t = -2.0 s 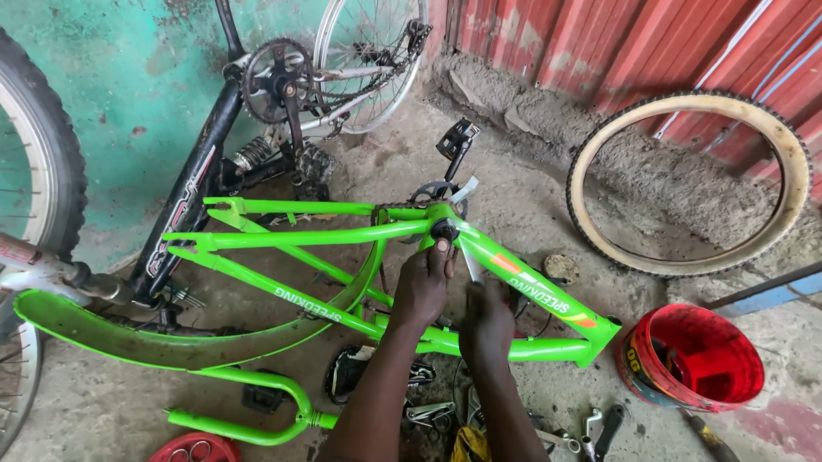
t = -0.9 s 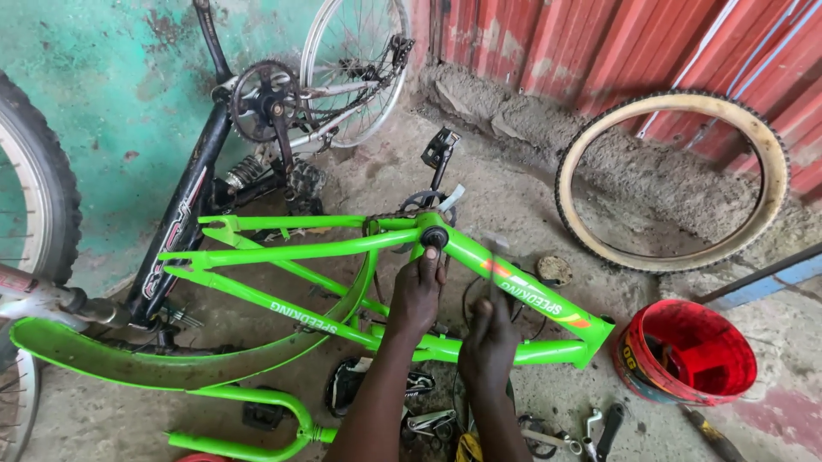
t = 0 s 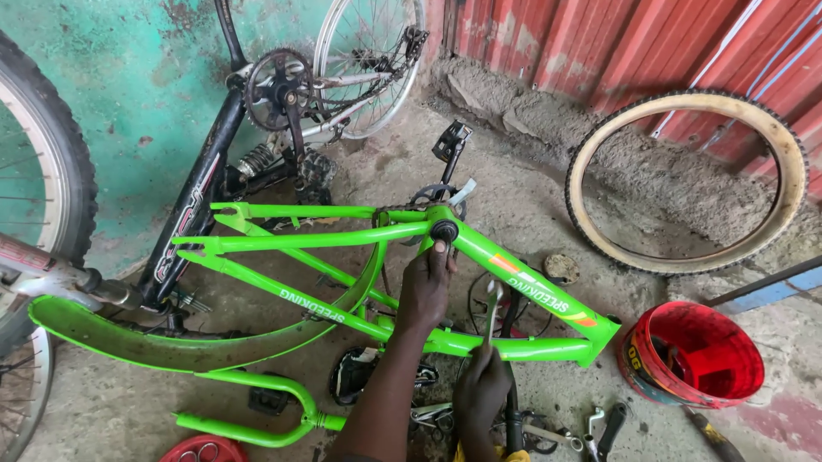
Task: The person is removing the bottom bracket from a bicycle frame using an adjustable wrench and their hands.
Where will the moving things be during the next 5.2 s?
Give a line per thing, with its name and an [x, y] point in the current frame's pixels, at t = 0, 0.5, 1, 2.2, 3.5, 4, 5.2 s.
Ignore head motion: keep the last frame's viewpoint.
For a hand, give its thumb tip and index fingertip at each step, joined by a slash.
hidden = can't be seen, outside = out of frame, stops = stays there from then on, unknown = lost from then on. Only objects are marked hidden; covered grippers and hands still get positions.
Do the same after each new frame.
green bicycle frame: [411, 276] [415, 281] [423, 283] [420, 287] [416, 309] [421, 324] [392, 293]
black crank with pedal: [448, 175] [448, 179] [451, 177] [448, 179] [481, 226] [486, 247] [433, 194]
green bicycle fender: [209, 353] [209, 353] [209, 353] [209, 353] [188, 371] [159, 369] hidden
black bottom bracket ring: [444, 231] [444, 231] [455, 238] [453, 239] [457, 286] [464, 312] [455, 252]
left hand: [439, 249]/[452, 277] [438, 261]/[454, 271] [443, 264]/[455, 274] [447, 274]/[456, 277] [417, 252]/[412, 253] [470, 229]/[449, 266] [428, 181]/[417, 215]
right hand: [488, 346]/[473, 356] [460, 262]/[484, 255] [443, 243]/[465, 242] [445, 248]/[461, 244] [460, 304]/[456, 303] [470, 337]/[470, 328] [435, 287]/[419, 292]

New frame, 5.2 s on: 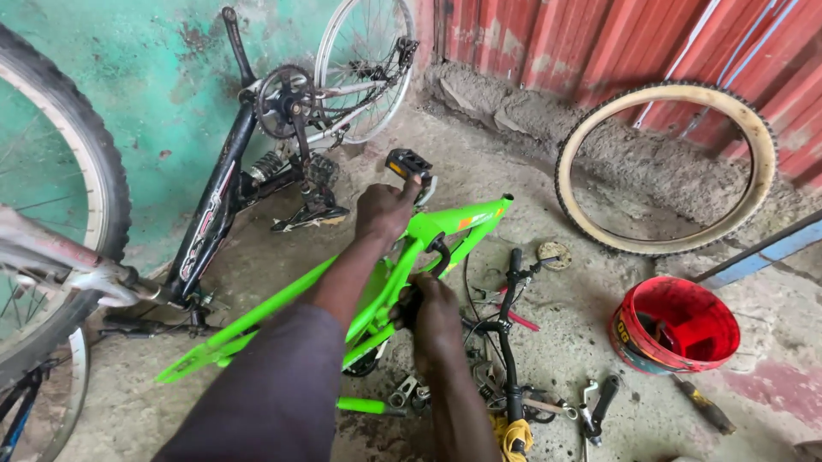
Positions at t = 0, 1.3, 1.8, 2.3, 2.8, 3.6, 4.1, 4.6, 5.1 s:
green bicycle frame: [385, 285] [388, 274] [393, 267] stops
black crank with pedal: [417, 195] [422, 198] [430, 183] stops
left hand: [412, 184]/[405, 215] [414, 190]/[403, 217] [414, 180]/[416, 189] [421, 199]/[423, 190] stops
right hand: [422, 276]/[408, 282] [454, 312]/[443, 320] [424, 262]/[442, 255] [441, 259]/[440, 267] [427, 265]/[447, 254] [432, 266]/[446, 261] [433, 262]/[448, 266] [435, 259]/[447, 269] [454, 255]/[439, 271]

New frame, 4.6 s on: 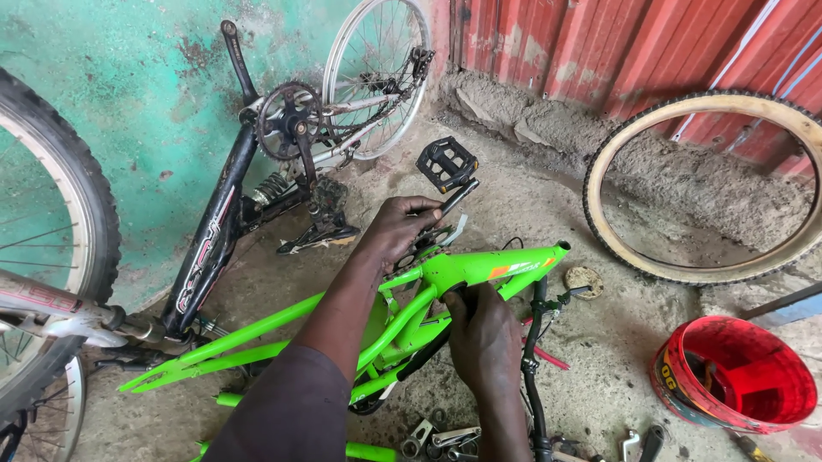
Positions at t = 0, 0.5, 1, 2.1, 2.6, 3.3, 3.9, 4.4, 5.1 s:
right hand: [452, 297]/[466, 307] [475, 291]/[457, 307] [442, 303]/[456, 305] [440, 299]/[470, 289] [451, 296]/[461, 301] [463, 288]/[447, 318] [437, 305]/[467, 288] [465, 294]/[453, 314] [460, 289]/[457, 313]

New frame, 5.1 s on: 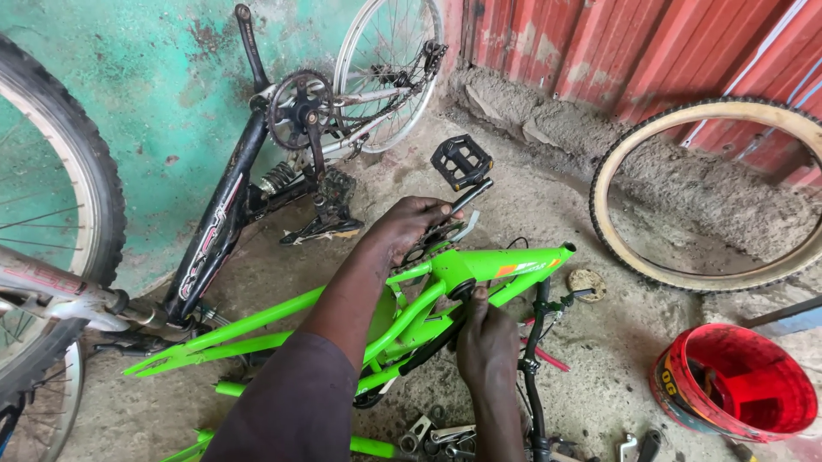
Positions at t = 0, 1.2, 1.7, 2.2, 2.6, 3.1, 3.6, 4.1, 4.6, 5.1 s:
right hand: [473, 285]/[467, 309] [460, 299]/[461, 305] [486, 291]/[451, 324] [456, 297]/[473, 298] [461, 290]/[462, 305] [449, 307]/[473, 290] [454, 297]/[477, 288] [449, 304]/[473, 288] [461, 296]/[468, 295] [456, 295]/[476, 299]

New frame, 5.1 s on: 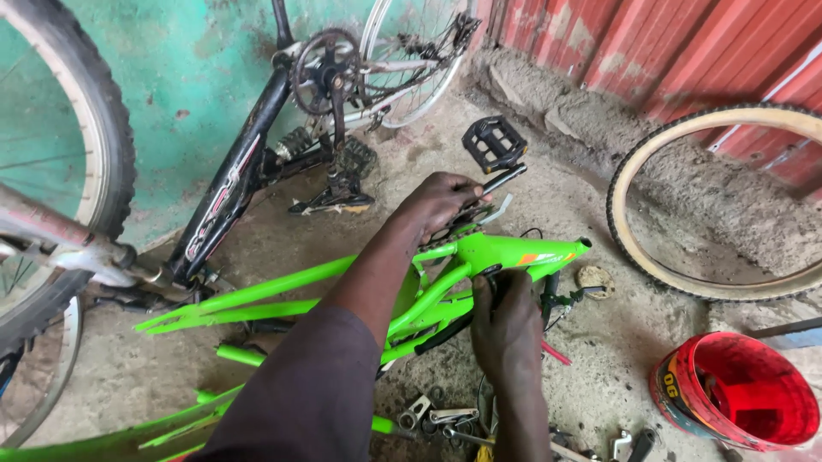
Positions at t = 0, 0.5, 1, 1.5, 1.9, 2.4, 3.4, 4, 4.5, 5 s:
right hand: [480, 286]/[499, 291] [486, 283]/[484, 302] [504, 281]/[475, 300] [470, 291]/[497, 293] [479, 287]/[496, 278] [506, 277]/[472, 302] [506, 278]/[471, 299] [495, 302]/[504, 285] [478, 283]/[482, 296] [509, 266]/[477, 294]

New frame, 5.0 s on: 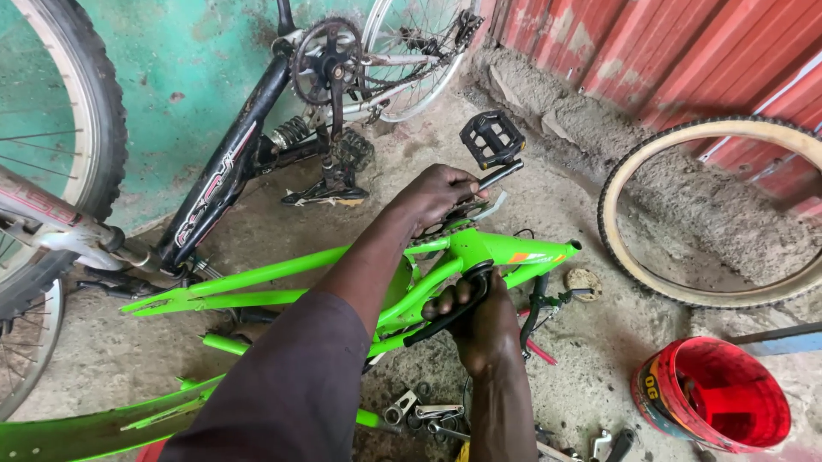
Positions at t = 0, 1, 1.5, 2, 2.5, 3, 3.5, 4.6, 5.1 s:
green bicycle frame: [430, 280] [429, 279] [412, 282] [424, 278] [425, 275] [427, 276] [426, 273] stops
black crank with pedal: [492, 180] [483, 187] [489, 187] [489, 184] [478, 179] [478, 178] [478, 177] stops
left hand: [474, 196]/[481, 200] [461, 154]/[458, 163] [468, 228]/[426, 194] [459, 209]/[429, 203] [491, 197]/[473, 201] [488, 193]/[473, 197] stops
right hand: [506, 261]/[474, 288] [504, 253]/[469, 271] [493, 252]/[467, 271] [484, 264]/[462, 277] [471, 259]/[473, 279] [480, 263]/[495, 269] [486, 263]/[474, 276] [484, 269]/[506, 278] [496, 255]/[464, 287]

